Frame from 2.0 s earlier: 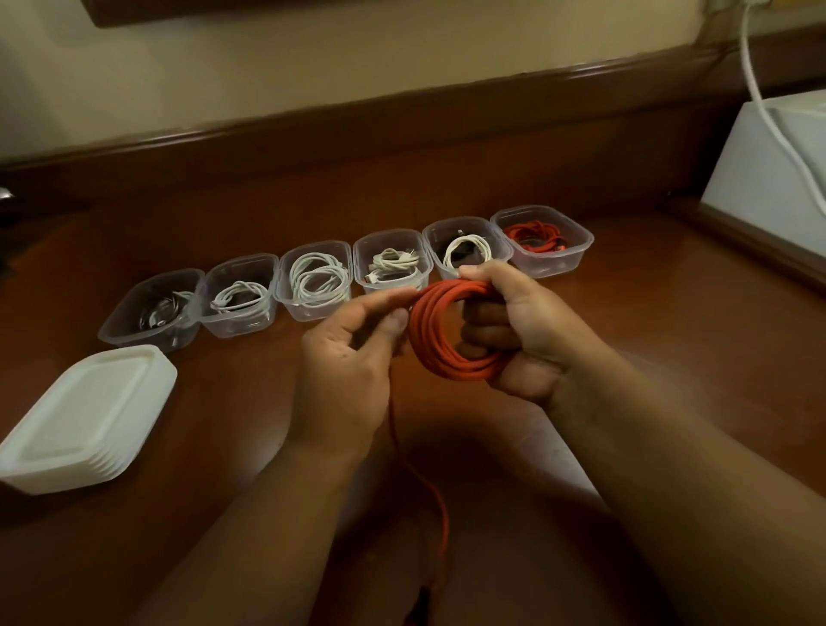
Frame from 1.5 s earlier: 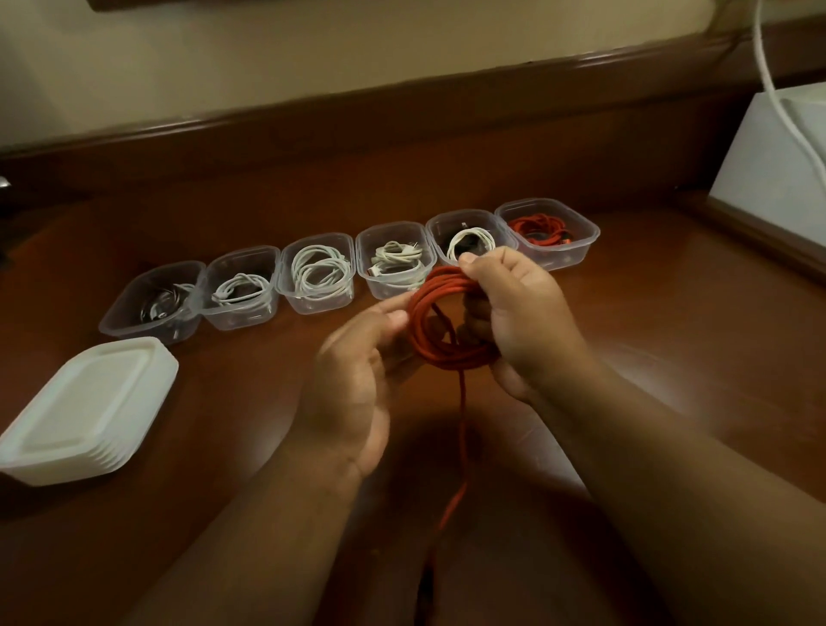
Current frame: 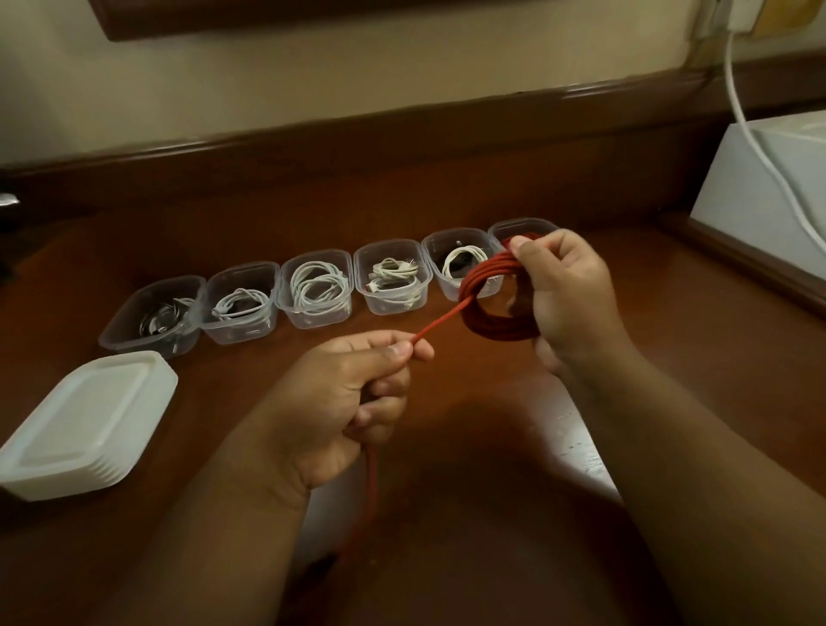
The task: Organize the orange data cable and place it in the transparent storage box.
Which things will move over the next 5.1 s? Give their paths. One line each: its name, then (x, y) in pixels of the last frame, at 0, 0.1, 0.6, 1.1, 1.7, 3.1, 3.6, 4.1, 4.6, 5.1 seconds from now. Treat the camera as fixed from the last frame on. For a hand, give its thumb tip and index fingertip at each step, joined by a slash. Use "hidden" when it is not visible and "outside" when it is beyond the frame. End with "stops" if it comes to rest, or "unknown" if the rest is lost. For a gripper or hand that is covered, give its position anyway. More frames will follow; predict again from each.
orange data cable: (499, 297) (497, 297) (446, 306) (416, 314) (409, 325) (415, 283) (401, 297) (388, 326) (420, 306) (404, 311)
left hand: (410, 350)/(432, 356) (398, 337)/(417, 347) (435, 341)/(458, 329) (405, 324)/(425, 311) (421, 362)/(418, 307) (386, 323)/(396, 315) (399, 333)/(395, 307) (408, 346)/(401, 311) (411, 359)/(419, 337) (391, 307)/(412, 317)
right hand: (515, 239)/(522, 254) (516, 241)/(521, 257) (489, 251)/(458, 265) (449, 283)/(447, 294) (423, 311)/(429, 319) (437, 291)/(410, 295) (412, 320)/(399, 326) (406, 320)/(400, 330) (443, 291)/(435, 301) (430, 300)/(399, 323)

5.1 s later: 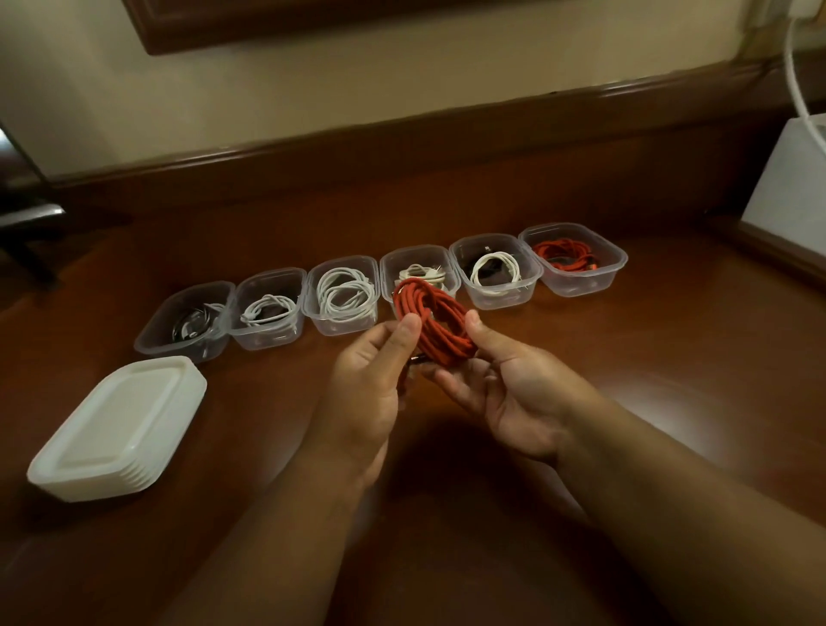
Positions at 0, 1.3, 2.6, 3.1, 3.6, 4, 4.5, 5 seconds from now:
orange data cable: (434, 323) (436, 367) (431, 354) (419, 350) (420, 365) (424, 362) (429, 354) (429, 374)
left hand: (421, 319)/(441, 329) (430, 348)/(428, 346) (426, 356)/(418, 345) (412, 353)/(408, 357) (410, 367)/(409, 368) (406, 358)/(414, 354) (413, 349)/(414, 331) (409, 352)/(418, 340)
right hand: (461, 311)/(428, 334) (431, 340)/(435, 353) (438, 338)/(448, 344) (421, 347)/(425, 360) (436, 350)/(438, 356) (435, 349)/(446, 356) (424, 342)/(438, 361) (426, 358)/(456, 365)

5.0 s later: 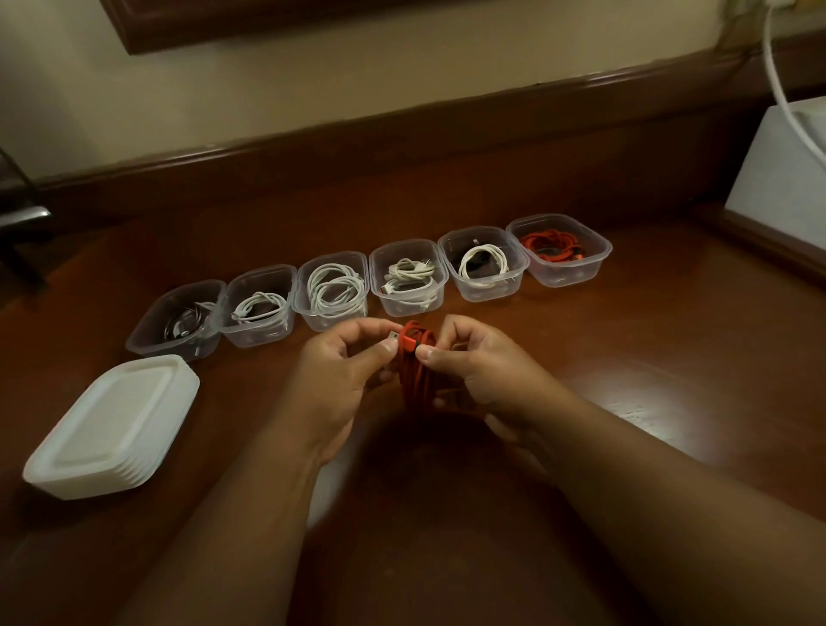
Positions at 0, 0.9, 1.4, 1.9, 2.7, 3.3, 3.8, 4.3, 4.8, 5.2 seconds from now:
orange data cable: (416, 365) (434, 361) (503, 301) (575, 263) (560, 278) (507, 230) (481, 254) (475, 258) (469, 263) (484, 262)
small coiled white cable: (483, 262) (483, 262) (483, 262) (483, 262) (492, 251) (413, 240) (421, 240) (422, 243) (423, 245) (472, 241)
left hand: (395, 344)/(404, 332) (401, 352)/(410, 348) (439, 272)/(465, 276) (515, 235)/(523, 240) (485, 237)/(483, 235) (397, 232)/(391, 233) (405, 234)/(399, 237) (406, 235)/(402, 237) (407, 236)/(403, 239) (458, 227)/(451, 228)
right hand: (412, 350)/(441, 355) (417, 339)/(438, 341) (523, 290)/(510, 292) (589, 263)/(586, 250) (580, 278)/(570, 271) (521, 223)/(529, 232) (493, 244)/(498, 238) (467, 251)/(468, 225) (463, 276)/(454, 247) (508, 180)/(495, 206)

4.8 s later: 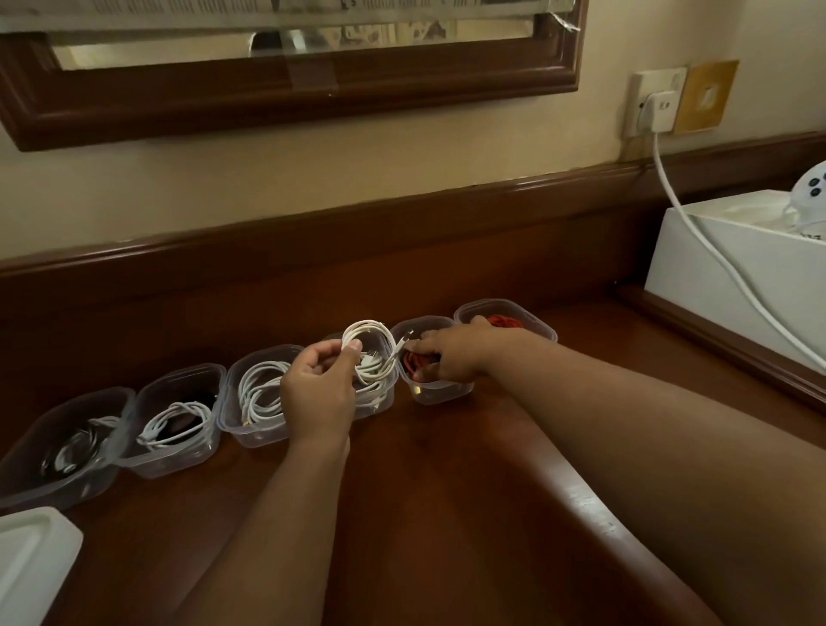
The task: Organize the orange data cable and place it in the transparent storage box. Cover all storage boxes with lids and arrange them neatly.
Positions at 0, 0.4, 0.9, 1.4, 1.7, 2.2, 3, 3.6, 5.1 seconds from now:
small coiled white cable: (370, 350) (421, 349) (516, 320) (515, 346) (514, 347) (571, 407) outside outside outside
clear storage box with red cable: (506, 321) (506, 321) (506, 321) (506, 321) (519, 334) (580, 396) outside outside outside
left hand: (353, 339)/(348, 342) (407, 332)/(399, 333) (506, 305)/(494, 310) (512, 354)/(495, 343) (507, 357)/(492, 344) (572, 419)/(545, 409) outside/(358, 620) outside outside/(195, 619)
right hand: (415, 373)/(403, 339) (455, 284)/(443, 307) (539, 300)/(534, 304) (519, 318)/(526, 321) (550, 321)/(552, 331) (604, 384)/(604, 386) outside/(423, 607) outside outside/(340, 556)

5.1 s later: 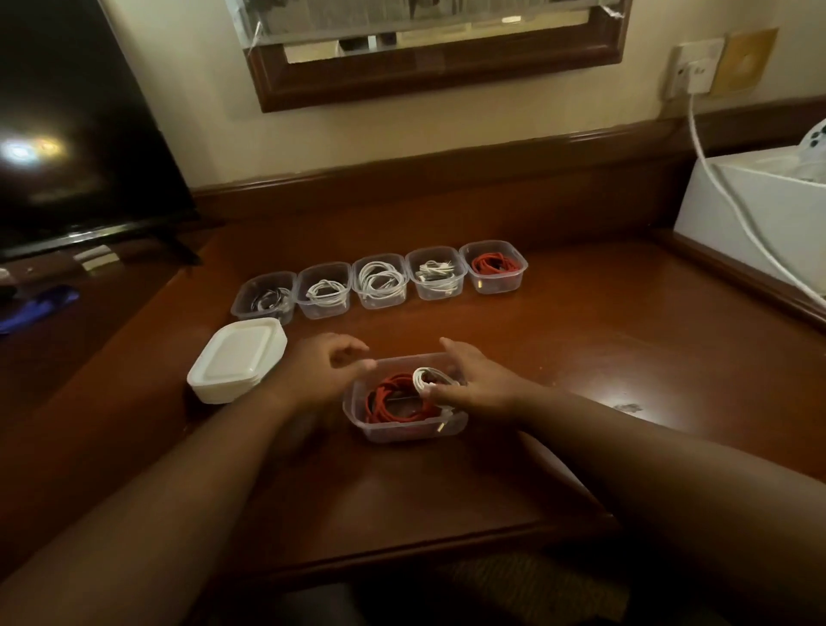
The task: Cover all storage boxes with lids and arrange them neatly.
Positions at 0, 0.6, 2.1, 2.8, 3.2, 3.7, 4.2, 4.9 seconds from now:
small coiled white cable: (438, 388) (408, 383) hidden hidden hidden hidden hidden hidden
clear storage box with red cable: (405, 399) (379, 396) (394, 414) (395, 416) (402, 413) (419, 410) (415, 389) (477, 362)
white plastic lid: (237, 352) (249, 353) (387, 379) (389, 380) (394, 381) (408, 371) (422, 358) (475, 326)
white plastic lid: hidden hidden (243, 355) (243, 355) (243, 355) (243, 355) (243, 355) (207, 379)
left hand: (372, 363)/(369, 350) (268, 366)/(264, 364) (384, 397)/(373, 365) (410, 411)/(381, 348) (416, 413)/(388, 346) (435, 394)/(397, 339) (311, 333)/(309, 321) (272, 391)/(250, 366)
right hand: (417, 390)/(439, 331) (394, 419)/(414, 335) (397, 383)/(414, 334) (419, 373)/(413, 336) (420, 376)/(414, 339) (434, 367)/(427, 329) (430, 393)/(414, 353) (407, 344)/(385, 333)

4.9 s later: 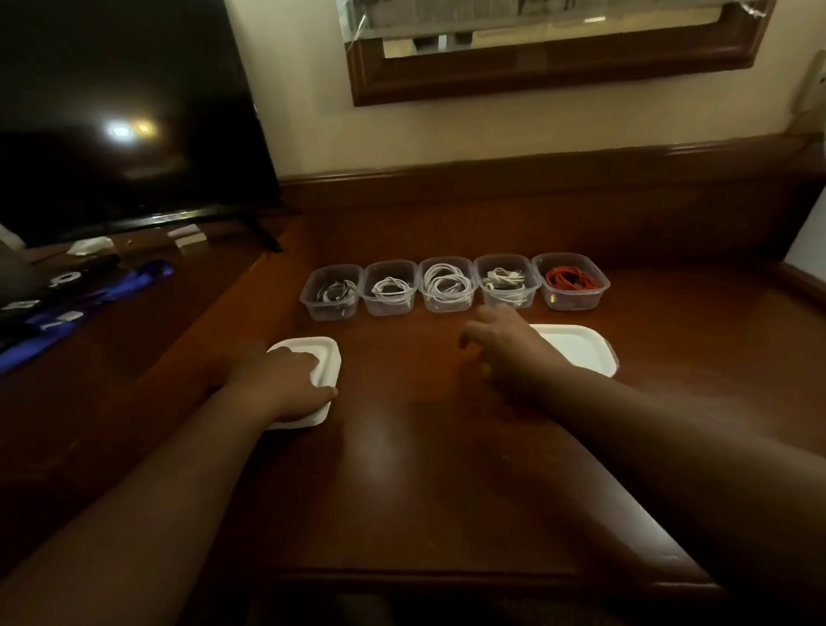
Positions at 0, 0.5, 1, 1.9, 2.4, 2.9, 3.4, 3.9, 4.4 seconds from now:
clear storage box with dark cable: (332, 292) (332, 292) (328, 291) (407, 357) (431, 391) (459, 394) (440, 425) stops
white plastic lid: (302, 374) (274, 349) (265, 329) (264, 386) (318, 415) (434, 398) (472, 405) (469, 401) (459, 397)
left hand: (338, 385)/(317, 357) (330, 385)/(317, 366) (331, 384)/(316, 371) (324, 409)/(320, 393) (319, 364)/(314, 346) (454, 383)/(438, 362) (466, 382)/(467, 342) (455, 380)/(445, 346) (455, 380)/(444, 346)
right hand: (480, 356)/(457, 340) (358, 317)/(363, 318) (350, 305)/(336, 289) (442, 384)/(412, 368) (459, 429)/(454, 379) (454, 448)/(459, 375) (457, 450)/(461, 376) (466, 374)/(457, 381) (489, 325)/(490, 364)

